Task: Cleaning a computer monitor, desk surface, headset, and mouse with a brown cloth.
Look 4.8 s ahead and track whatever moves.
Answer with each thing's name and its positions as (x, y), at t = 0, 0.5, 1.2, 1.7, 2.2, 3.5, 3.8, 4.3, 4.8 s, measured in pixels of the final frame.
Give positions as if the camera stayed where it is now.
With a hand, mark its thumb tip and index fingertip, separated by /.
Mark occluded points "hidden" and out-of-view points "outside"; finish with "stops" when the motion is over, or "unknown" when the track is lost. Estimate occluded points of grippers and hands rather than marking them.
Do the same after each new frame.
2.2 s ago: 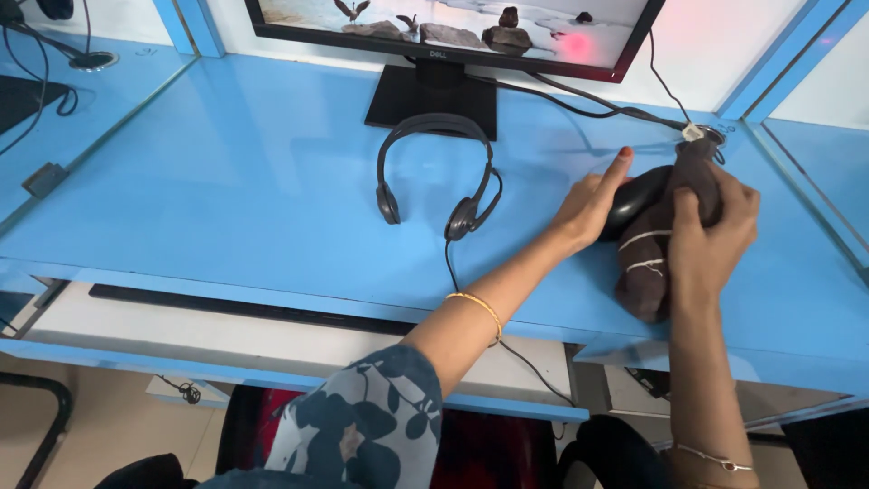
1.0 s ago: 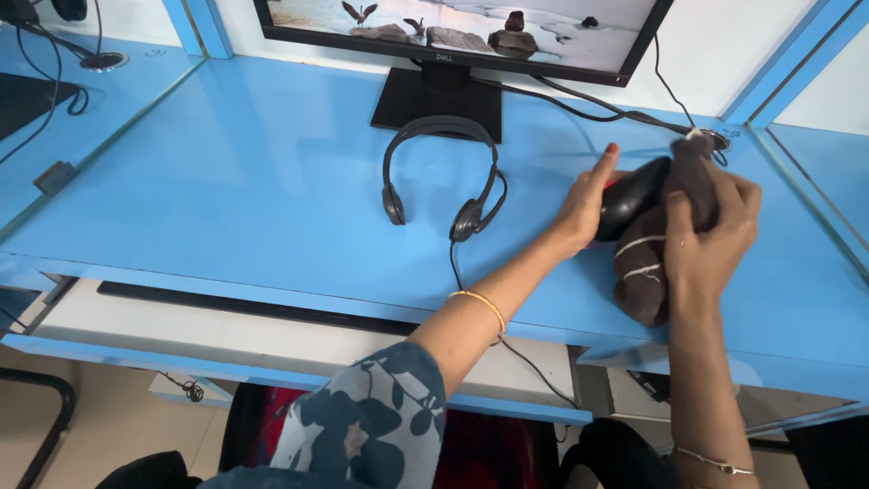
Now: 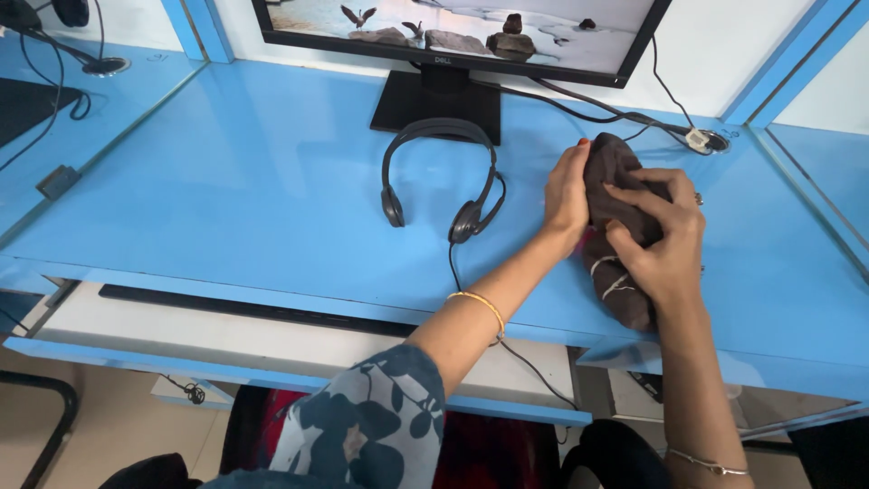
black wired computer mouse: (642, 205) (649, 210) (616, 183) (596, 167) (580, 168) (648, 208) (630, 193) (578, 160) (590, 151)
brown cloth with white stripes: (618, 225) (664, 240) (632, 229) (633, 238) (622, 236) (659, 245) (643, 233) (610, 227) (618, 236)
left hand: (579, 146)/(596, 145) (654, 177)/(614, 216) (613, 153)/(604, 203) (580, 148)/(606, 152) (569, 148)/(573, 148) (675, 223)/(659, 184) (659, 197)/(640, 171) (581, 142)/(577, 146) (579, 142)/(569, 125)
right hand: (612, 227)/(614, 186) (704, 207)/(713, 183) (639, 204)/(645, 170) (648, 196)/(668, 175) (615, 215)/(644, 195) (697, 197)/(715, 185) (671, 190)/(679, 175) (598, 216)/(614, 176) (615, 202)/(634, 172)

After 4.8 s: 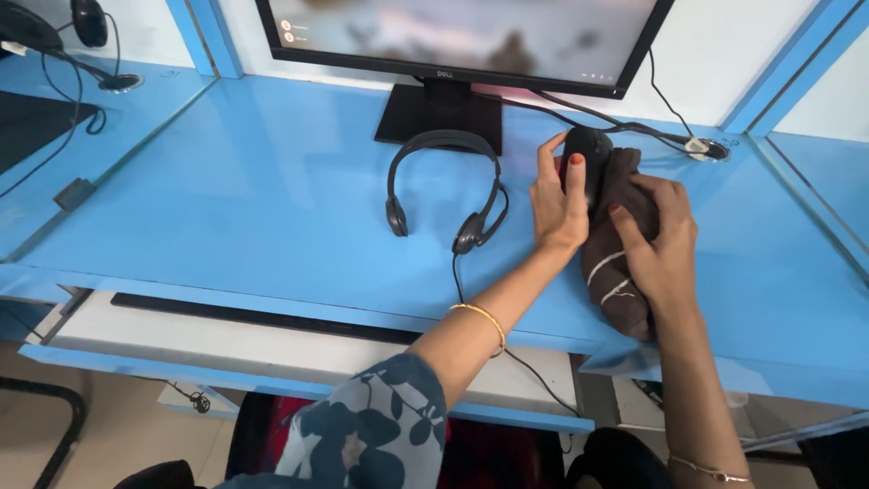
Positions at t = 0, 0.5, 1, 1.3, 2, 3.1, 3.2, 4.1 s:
black wired computer mouse: (588, 160) (595, 157) (644, 200) (594, 179) (638, 205) (615, 209) (610, 199) hidden
brown cloth with white stripes: (618, 243) (615, 243) (664, 242) (624, 243) (659, 245) (649, 243) (644, 241) (610, 240)
left hand: (577, 152)/(567, 135) (589, 157)/(582, 134) (664, 217)/(670, 172) (620, 170)/(616, 153) (668, 225)/(664, 183) (610, 173)/(624, 176) (595, 165)/(615, 167) (576, 153)/(571, 134)
right hand: (614, 210)/(632, 180) (605, 222)/(622, 193) (703, 198)/(719, 184) (628, 207)/(645, 187) (687, 202)/(705, 182) (670, 200)/(685, 183) (661, 199)/(678, 181) (595, 236)/(598, 201)

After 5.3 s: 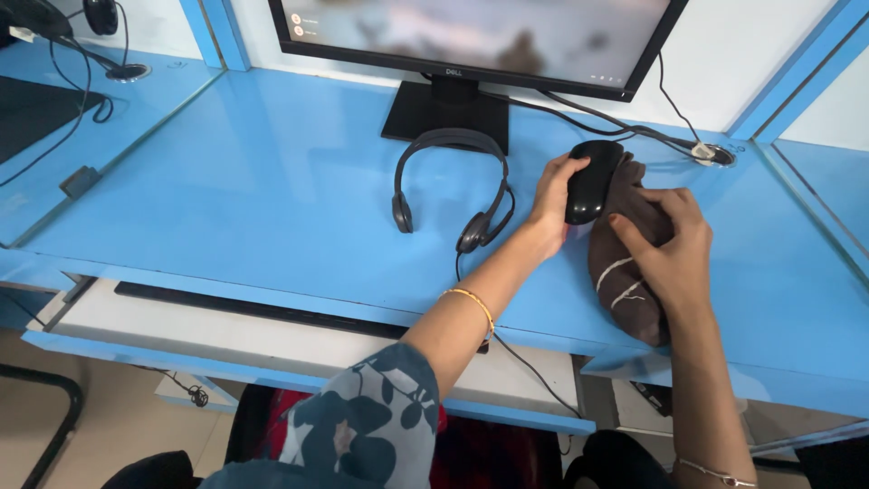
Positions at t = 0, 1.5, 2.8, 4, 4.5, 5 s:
black wired computer mouse: (592, 181) (591, 167) (591, 195) (580, 204) (608, 210) (583, 209)
brown cloth with white stripes: (626, 249) (619, 261) (625, 250) (614, 251) (644, 246) (617, 252)
left hand: (585, 159)/(583, 155) (570, 153)/(571, 131) (587, 158)/(618, 164) (592, 162)/(617, 168) (611, 172)/(636, 180) (589, 159)/(613, 166)
right hand: (616, 219)/(639, 195) (600, 238)/(622, 224) (618, 221)/(640, 197) (603, 235)/(617, 210) (658, 208)/(681, 192) (622, 236)/(621, 206)

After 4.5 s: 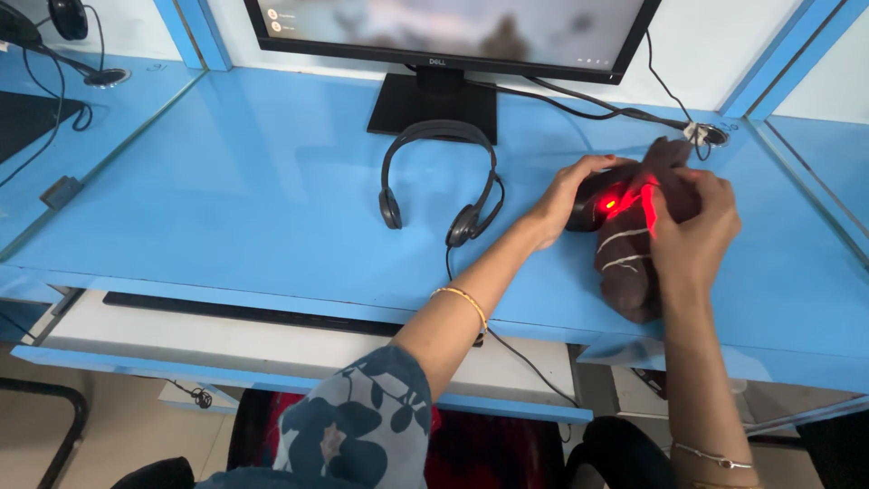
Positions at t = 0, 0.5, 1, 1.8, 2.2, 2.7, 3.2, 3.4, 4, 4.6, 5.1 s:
black wired computer mouse: (600, 197) (575, 196) (578, 187) (582, 171) (571, 168) (580, 167) (588, 167) (595, 165) (608, 193) (599, 183) (577, 162)
brown cloth with white stripes: (637, 232) (609, 238) (607, 234) (622, 235) (611, 236) (612, 236) (609, 235) (613, 236) (626, 234) (640, 237) (612, 242)
left hand: (602, 158)/(627, 165) (579, 145)/(604, 152) (591, 148)/(618, 162) (566, 149)/(588, 142) (545, 154)/(570, 142) (559, 151)/(583, 139) (586, 147)/(586, 132) (596, 152)/(581, 130) (614, 176)/(628, 160) (577, 162)/(592, 146) (557, 157)/(561, 140)
right hand: (650, 193)/(673, 175) (614, 222)/(612, 192) (597, 216)/(607, 179) (628, 194)/(649, 162) (590, 222)/(615, 169) (594, 214)/(618, 168) (593, 212)/(622, 169) (596, 210)/(625, 168) (642, 194)/(652, 164) (653, 187)/(674, 166) (596, 213)/(617, 185)

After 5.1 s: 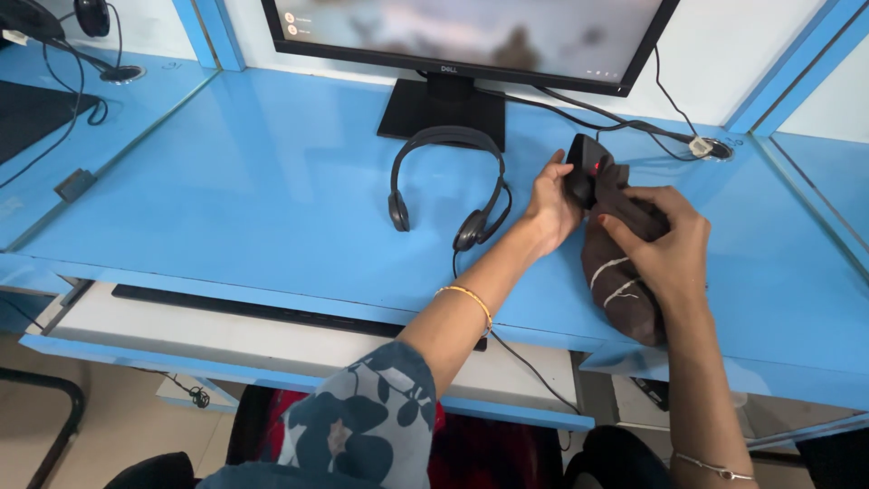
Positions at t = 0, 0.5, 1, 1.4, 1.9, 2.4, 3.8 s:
black wired computer mouse: (585, 170) (620, 166) (608, 153) (607, 170) (607, 189) (593, 180) (605, 167)
brown cloth with white stripes: (621, 250) (621, 249) (616, 246) (623, 240) (638, 241) (617, 247) (606, 247)
left hand: (565, 165)/(569, 148) (600, 171)/(630, 154) (585, 154)/(610, 147) (608, 165)/(615, 171) (583, 151)/(614, 165) (570, 149)/(592, 171) (577, 151)/(593, 175)
right hand: (605, 220)/(626, 194) (611, 216)/(634, 186) (606, 223)/(619, 191) (624, 204)/(644, 179) (660, 199)/(682, 179) (609, 220)/(623, 195) (598, 230)/(610, 201)

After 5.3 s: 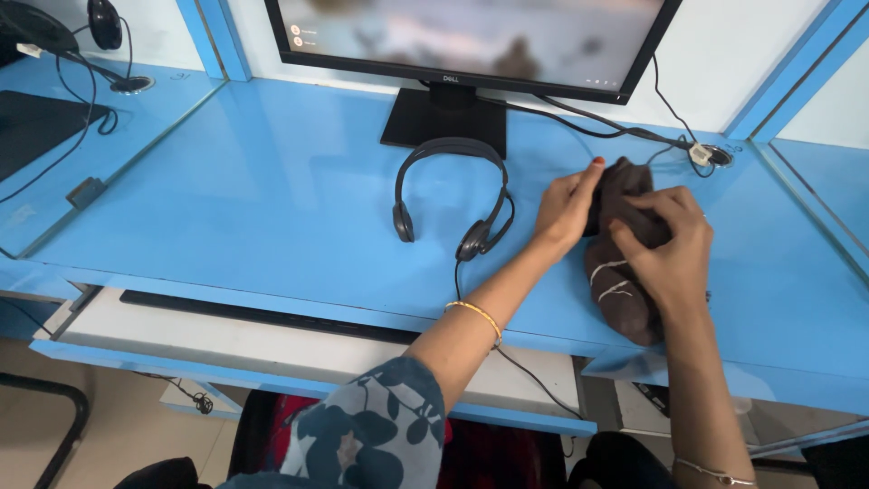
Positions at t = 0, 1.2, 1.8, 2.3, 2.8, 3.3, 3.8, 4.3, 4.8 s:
black wired computer mouse: (596, 206) (609, 202) (594, 176) (601, 185) (619, 206) (607, 206) (601, 171) (611, 188) (622, 206)
brown cloth with white stripes: (625, 249) (632, 246) (617, 251) (622, 253) (648, 247) (634, 248) (614, 252) (612, 249) (647, 243)
left hand: (604, 162)/(584, 205) (598, 159)/(586, 208) (570, 149)/(593, 167) (583, 151)/(601, 172) (601, 160)/(622, 185) (586, 157)/(612, 178) (568, 153)/(594, 180) (588, 170)/(608, 168) (603, 182)/(610, 192)
right hand: (618, 224)/(634, 199) (648, 213)/(662, 193) (605, 234)/(616, 202) (615, 225)/(628, 198) (672, 209)/(689, 194) (641, 218)/(656, 194) (597, 242)/(605, 212) (603, 227)/(614, 196) (678, 204)/(684, 170)

